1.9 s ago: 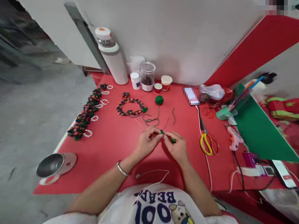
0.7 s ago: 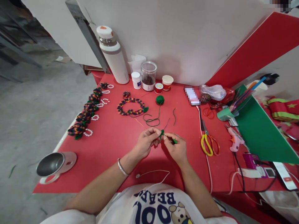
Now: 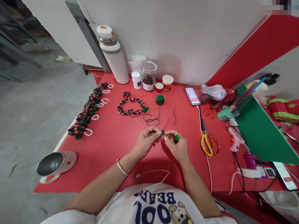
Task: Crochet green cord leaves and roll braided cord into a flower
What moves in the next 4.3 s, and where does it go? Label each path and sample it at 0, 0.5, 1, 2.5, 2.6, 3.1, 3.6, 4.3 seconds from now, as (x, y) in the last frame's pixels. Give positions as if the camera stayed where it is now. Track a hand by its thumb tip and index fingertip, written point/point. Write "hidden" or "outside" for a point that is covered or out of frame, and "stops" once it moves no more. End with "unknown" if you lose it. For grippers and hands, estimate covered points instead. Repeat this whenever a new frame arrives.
green-handled crochet hook: (177, 139) (176, 138) (176, 138) (180, 135) (181, 134) (176, 135) (178, 135) (182, 136)
left hand: (162, 132)/(160, 135) (163, 133)/(159, 136) (163, 133)/(160, 135) (164, 135)/(160, 135) (163, 134)/(160, 134) (165, 138)/(161, 134) (164, 136)/(161, 137) (163, 133)/(160, 133)
right hand: (165, 137)/(165, 136) (164, 136)/(165, 137) (164, 136)/(165, 137) (172, 132)/(171, 135) (173, 130)/(172, 133) (166, 136)/(166, 127) (167, 136)/(169, 129) (173, 130)/(172, 131)

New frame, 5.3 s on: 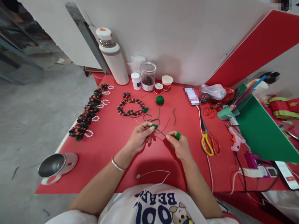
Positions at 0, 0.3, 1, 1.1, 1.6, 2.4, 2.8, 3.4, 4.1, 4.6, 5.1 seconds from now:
small green crocheted leaf: (154, 127) (157, 131) (151, 127) (153, 127) (158, 129) (163, 130) (161, 128) (159, 128) (160, 129) (159, 129) (157, 127)
green-handled crochet hook: (178, 137) (174, 140) (176, 140) (179, 140) (180, 135) (178, 136) (172, 138) (180, 139) (180, 138) (180, 138) (177, 135)
left hand: (156, 127)/(153, 128) (161, 132)/(157, 134) (151, 125)/(149, 127) (152, 126)/(152, 127) (157, 130)/(155, 130) (163, 133)/(161, 131) (162, 131)/(158, 129) (159, 129)/(155, 131) (158, 131)/(156, 130) (158, 131)/(155, 132) (157, 127)/(154, 129)
right hand: (167, 136)/(168, 136) (162, 138)/(160, 134) (174, 131)/(165, 135) (183, 131)/(172, 136) (183, 134)/(174, 132) (167, 134)/(169, 135) (164, 136)/(164, 139) (183, 132)/(171, 136) (185, 131)/(169, 136) (187, 132)/(170, 134) (171, 133)/(166, 130)

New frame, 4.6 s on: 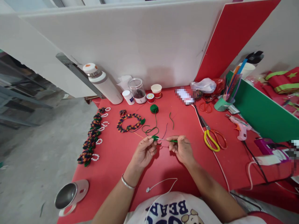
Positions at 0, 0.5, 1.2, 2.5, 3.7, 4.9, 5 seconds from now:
green-handled crochet hook: (177, 142) (172, 140) (172, 138) (172, 140) (171, 141) (168, 144) (167, 145)
left hand: (154, 140)/(153, 141) (151, 137)/(151, 139) (149, 137)/(151, 139) (151, 138)/(152, 140) (151, 140)/(152, 141) (150, 136)/(151, 139) (150, 136)/(151, 138)
right hand: (180, 135)/(167, 140) (165, 139)/(161, 137) (165, 136)/(160, 138) (165, 140)/(159, 138) (164, 141)/(159, 141) (160, 145)/(155, 141) (160, 146)/(154, 141)

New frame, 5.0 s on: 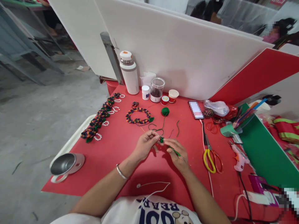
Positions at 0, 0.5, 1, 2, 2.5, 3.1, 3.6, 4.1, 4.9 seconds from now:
small green crocheted leaf: (161, 140) (162, 141) (160, 147) (165, 142) (165, 141) (162, 139) (162, 141) (161, 142) (159, 143)
green-handled crochet hook: (175, 151) (177, 150) (176, 152) (179, 151) (177, 153) (179, 153) (177, 157) (177, 160) (173, 162)
left hand: (161, 136)/(159, 138) (161, 138)/(159, 139) (163, 142)/(162, 142) (161, 134)/(162, 142) (164, 143)/(162, 144) (162, 140)/(161, 140) (161, 143)/(161, 143) (160, 144)/(159, 145) (159, 144)/(157, 146)
right hand: (168, 149)/(163, 143) (171, 150)/(166, 143) (171, 151)/(164, 149) (175, 150)/(167, 146) (172, 154)/(165, 145) (173, 154)/(166, 145) (170, 158)/(165, 147) (168, 162)/(164, 148) (165, 160)/(162, 153)

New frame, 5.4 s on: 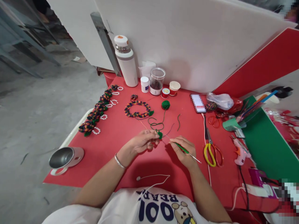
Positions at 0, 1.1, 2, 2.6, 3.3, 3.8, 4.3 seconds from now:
small green crocheted leaf: (160, 134) (161, 132) (159, 130) (160, 131) (161, 133) (160, 132) (165, 139)
green-handled crochet hook: (181, 148) (181, 147) (181, 143) (167, 149) (168, 148) (175, 145) (177, 143)
left hand: (160, 136)/(160, 139) (162, 134)/(158, 136) (160, 133)/(156, 134) (160, 133)/(156, 135) (162, 136)/(158, 137) (161, 134)/(157, 135) (166, 140)/(163, 141)
right hand: (172, 144)/(169, 142) (173, 144)/(169, 141) (177, 142)/(170, 151) (163, 147)/(166, 162) (163, 147)/(166, 161) (171, 143)/(171, 157) (167, 140)/(166, 136)

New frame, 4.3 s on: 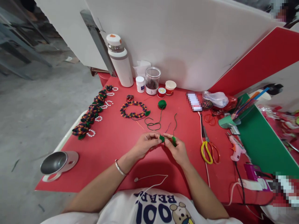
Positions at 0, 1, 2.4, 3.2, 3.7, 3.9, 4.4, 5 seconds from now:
small green crocheted leaf: (162, 139) (160, 135) (161, 137) (157, 133) stops
green-handled crochet hook: (174, 142) (174, 141) (178, 143) (175, 148) stops
left hand: (163, 140)/(160, 141) (161, 135)/(158, 138) (161, 136)/(159, 138) (157, 130)/(155, 132) (157, 130)/(155, 132) (157, 130)/(155, 132) (156, 129)/(154, 132) (157, 131)/(156, 132)
right hand: (164, 140)/(163, 136) (174, 134)/(165, 138) (184, 134)/(171, 139) (169, 144)/(164, 142) stops

